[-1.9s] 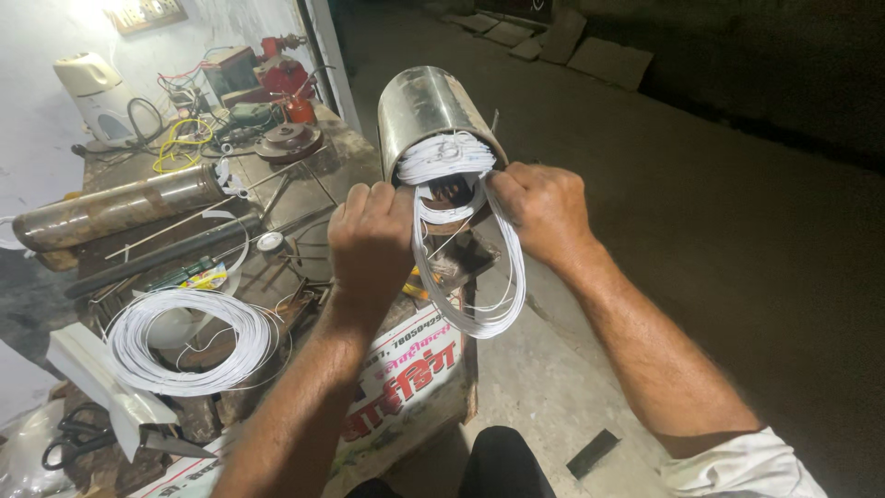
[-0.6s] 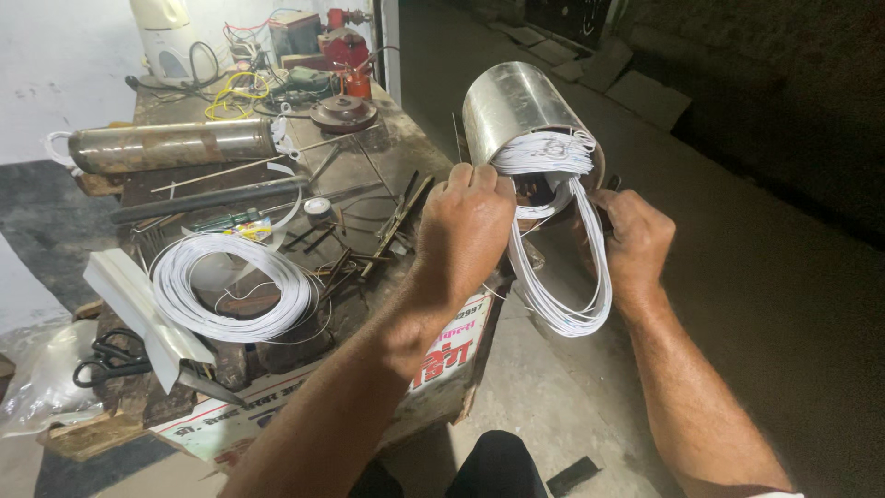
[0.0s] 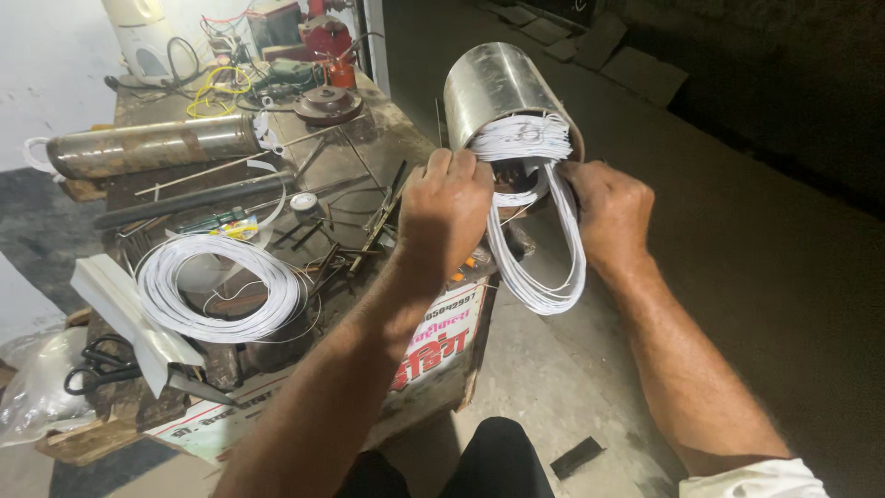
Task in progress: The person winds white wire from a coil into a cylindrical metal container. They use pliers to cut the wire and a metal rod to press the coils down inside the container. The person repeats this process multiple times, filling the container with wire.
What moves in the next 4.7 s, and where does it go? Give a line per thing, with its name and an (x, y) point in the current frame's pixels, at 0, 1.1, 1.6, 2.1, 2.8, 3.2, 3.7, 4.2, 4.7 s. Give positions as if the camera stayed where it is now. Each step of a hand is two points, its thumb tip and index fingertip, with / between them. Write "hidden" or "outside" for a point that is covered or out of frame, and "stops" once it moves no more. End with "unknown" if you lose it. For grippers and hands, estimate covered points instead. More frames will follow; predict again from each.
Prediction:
short wide steel cylinder (motor stator): (510, 113) (510, 113) (510, 113) (510, 113) (510, 113) (508, 113) (506, 108) (507, 107) (507, 90)
looped bundle of white winding wire: (538, 243) (533, 237) (525, 224) (520, 228) (527, 212) (534, 193) (530, 176) (530, 187) (521, 160)
left hand: (475, 187)/(474, 182) (485, 206)/(486, 195) (472, 187)/(473, 181) (475, 216)/(478, 187) (488, 221)/(504, 207) (492, 186)/(495, 187) (490, 177)/(494, 177) (508, 170)/(508, 96) (504, 97)/(504, 77)
right hand: (558, 183)/(565, 166) (553, 202)/(569, 184) (555, 193)/(568, 176) (559, 201)/(565, 186) (574, 216)/(568, 202) (572, 200)/(559, 180) (576, 181)/(568, 168) (577, 207)/(551, 188) (559, 179)/(556, 163)

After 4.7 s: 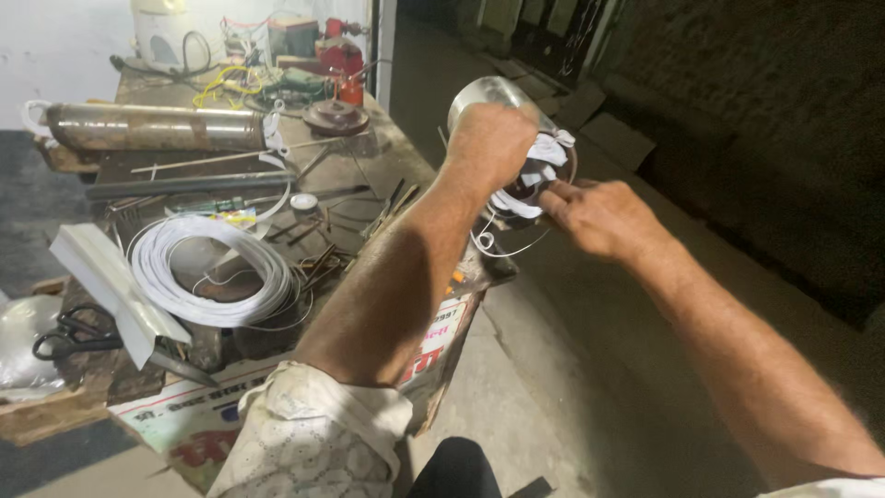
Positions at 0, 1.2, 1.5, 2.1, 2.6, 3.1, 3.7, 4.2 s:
short wide steel cylinder (motor stator): (512, 136) (525, 155) (528, 154) (526, 158) (526, 158) (526, 158) (510, 151) (551, 155)
looped bundle of white winding wire: (520, 198) (512, 220) (505, 223) (522, 222) (512, 221) (522, 225) stops
rusty metal swivel cradle: hidden hidden hidden (564, 224) (564, 224) (564, 224) (474, 198) (505, 192)
left hand: (509, 140)/(511, 124) (484, 208)/(518, 133) (490, 205)/(522, 134) (475, 224)/(475, 204) (462, 229)/(465, 207) (450, 218)/(455, 203) (421, 207)/(419, 194) (414, 214)/(398, 171)
right hand: (552, 219)/(550, 205) (537, 243)/(531, 219) (533, 242)/(518, 211) (549, 264)/(556, 249) (517, 240)/(524, 236) (558, 225)/(584, 211) (473, 211)/(509, 162) (611, 207)/(639, 158)

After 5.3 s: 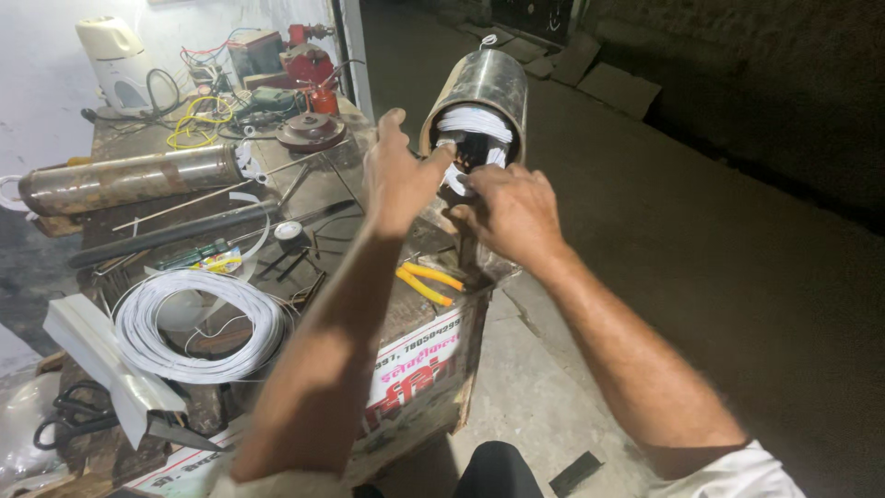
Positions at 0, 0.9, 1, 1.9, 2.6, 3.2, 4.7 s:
looped bundle of white winding wire: (467, 172) (470, 184) (467, 183) (480, 186) stops
rusty metal swivel cradle: (454, 214) (494, 221) stops
left hand: (445, 148)/(399, 112) (450, 155)/(428, 142) (447, 157)/(424, 143) (444, 149)/(435, 112) (440, 160)/(437, 120) (464, 205)/(453, 178) (462, 202)/(475, 183)
right hand: (458, 218)/(472, 191) (464, 207)/(479, 196) (464, 209)/(484, 200) (514, 186)/(506, 174) (509, 213)/(498, 186) (504, 205)/(505, 178) (499, 211)/(501, 197)

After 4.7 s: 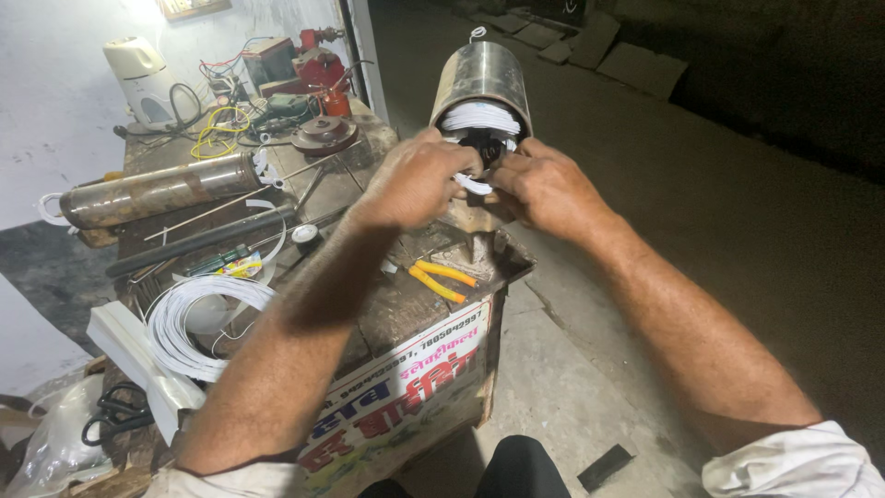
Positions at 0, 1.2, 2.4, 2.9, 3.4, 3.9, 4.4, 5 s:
short wide steel cylinder (motor stator): (481, 108) (466, 108) (462, 112) (462, 112) (462, 112) (462, 112) (464, 111) (478, 111)
looped bundle of white winding wire: (477, 177) (504, 158) (504, 171) (499, 168) (498, 173) (497, 172) (497, 176) (477, 183)
short white wire tie: hidden hidden hidden hidden (497, 238) (446, 261) (400, 282) (400, 282)
rusty metal swivel cradle: (473, 214) (473, 214) (473, 214) (473, 214) (473, 214) (473, 214) (504, 215) (478, 217)
left hand: (459, 194)/(470, 175) (493, 195)/(511, 169) (509, 204)/(504, 183) (508, 173)/(497, 176) (484, 171)/(500, 149) (476, 195)/(479, 156) (484, 205)/(484, 174) (456, 194)/(455, 171)
right hand: (497, 201)/(499, 188) (513, 197)/(516, 186) (524, 194)/(533, 190) (517, 198)/(523, 195) (514, 226)/(518, 230) (408, 300)/(405, 279) (528, 199)/(508, 159) (508, 193)/(515, 171)

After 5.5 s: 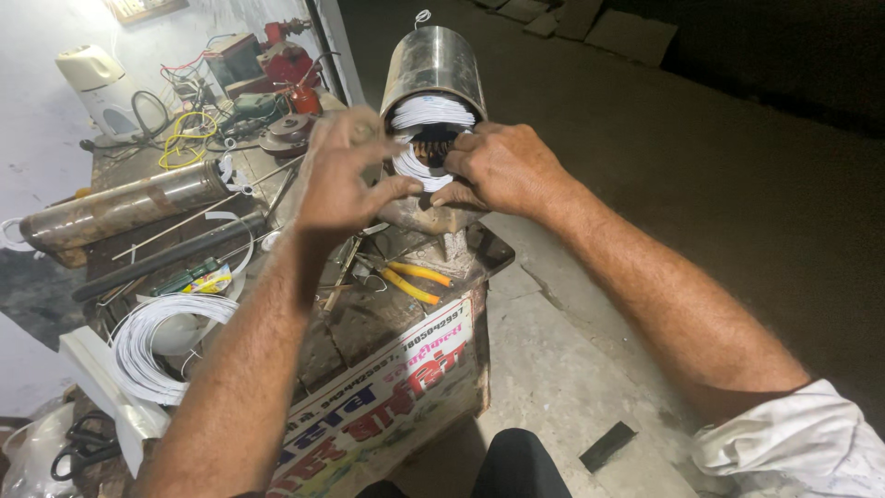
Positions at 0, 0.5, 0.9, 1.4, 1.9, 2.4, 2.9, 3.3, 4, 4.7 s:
short wide steel cylinder (motor stator): (434, 100) (433, 91) (432, 93) (430, 92) (428, 87) (432, 88) (422, 102) (430, 95) (430, 95) (478, 111)
looped bundle of white winding wire: (426, 172) (421, 165) (422, 157) (425, 158) (435, 154) (437, 147) (434, 157) (439, 155) (432, 156) (575, 124)
rusty metal swivel cradle: (429, 216) (422, 206) (422, 206) (422, 206) (422, 206) (422, 206) (422, 206) (422, 206) (431, 198) (438, 162)
left hand: (413, 193)/(404, 142) (382, 128)/(411, 57) (379, 127)/(410, 61) (439, 176)/(432, 145) (436, 171)/(411, 162) (420, 159)/(420, 151) (411, 173)/(395, 107) (423, 165)/(385, 63) (422, 180)/(368, 107) (333, 163)/(287, 124)
right hand: (434, 207)/(458, 168) (437, 199)/(457, 170) (444, 193)/(458, 159) (435, 168)/(456, 163) (447, 165)/(465, 156) (450, 167)/(452, 149) (452, 182)/(472, 98) (459, 169)/(478, 68) (455, 150)/(481, 82) (566, 206)/(581, 154)

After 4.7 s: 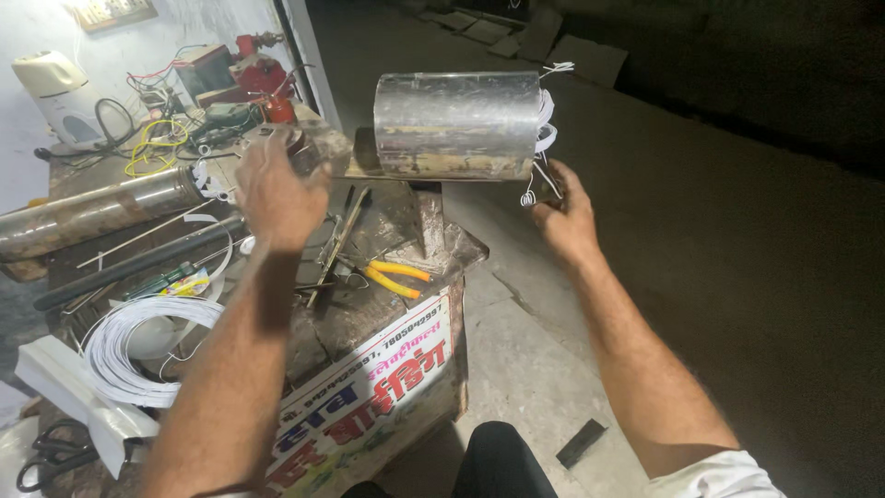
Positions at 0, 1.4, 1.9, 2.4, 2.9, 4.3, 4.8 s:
short wide steel cylinder (motor stator): (458, 126) (427, 141) (427, 141) (427, 141) (427, 141) (427, 141) (438, 139)
looped bundle of white winding wire: (545, 138) (448, 215) (441, 216) (445, 222) (449, 215) (466, 205) (466, 205)
yellow-handled pliers: (386, 273) (386, 273) (386, 273) hidden hidden (491, 317) (637, 313)
rusty metal swivel cradle: (422, 172) (465, 232) stops
left hand: (323, 172)/(279, 136) (431, 248)/(428, 196) (439, 220)/(431, 196) (442, 232)/(434, 224) (441, 222)/(438, 216) (426, 233)/(398, 158) (403, 183)/(446, 103)
right hand: (539, 212)/(551, 165) (492, 238)/(486, 200) (459, 223)/(478, 216) (471, 228)/(470, 214) (467, 228)/(468, 209) (509, 330)/(494, 331) (617, 354)/(616, 331)

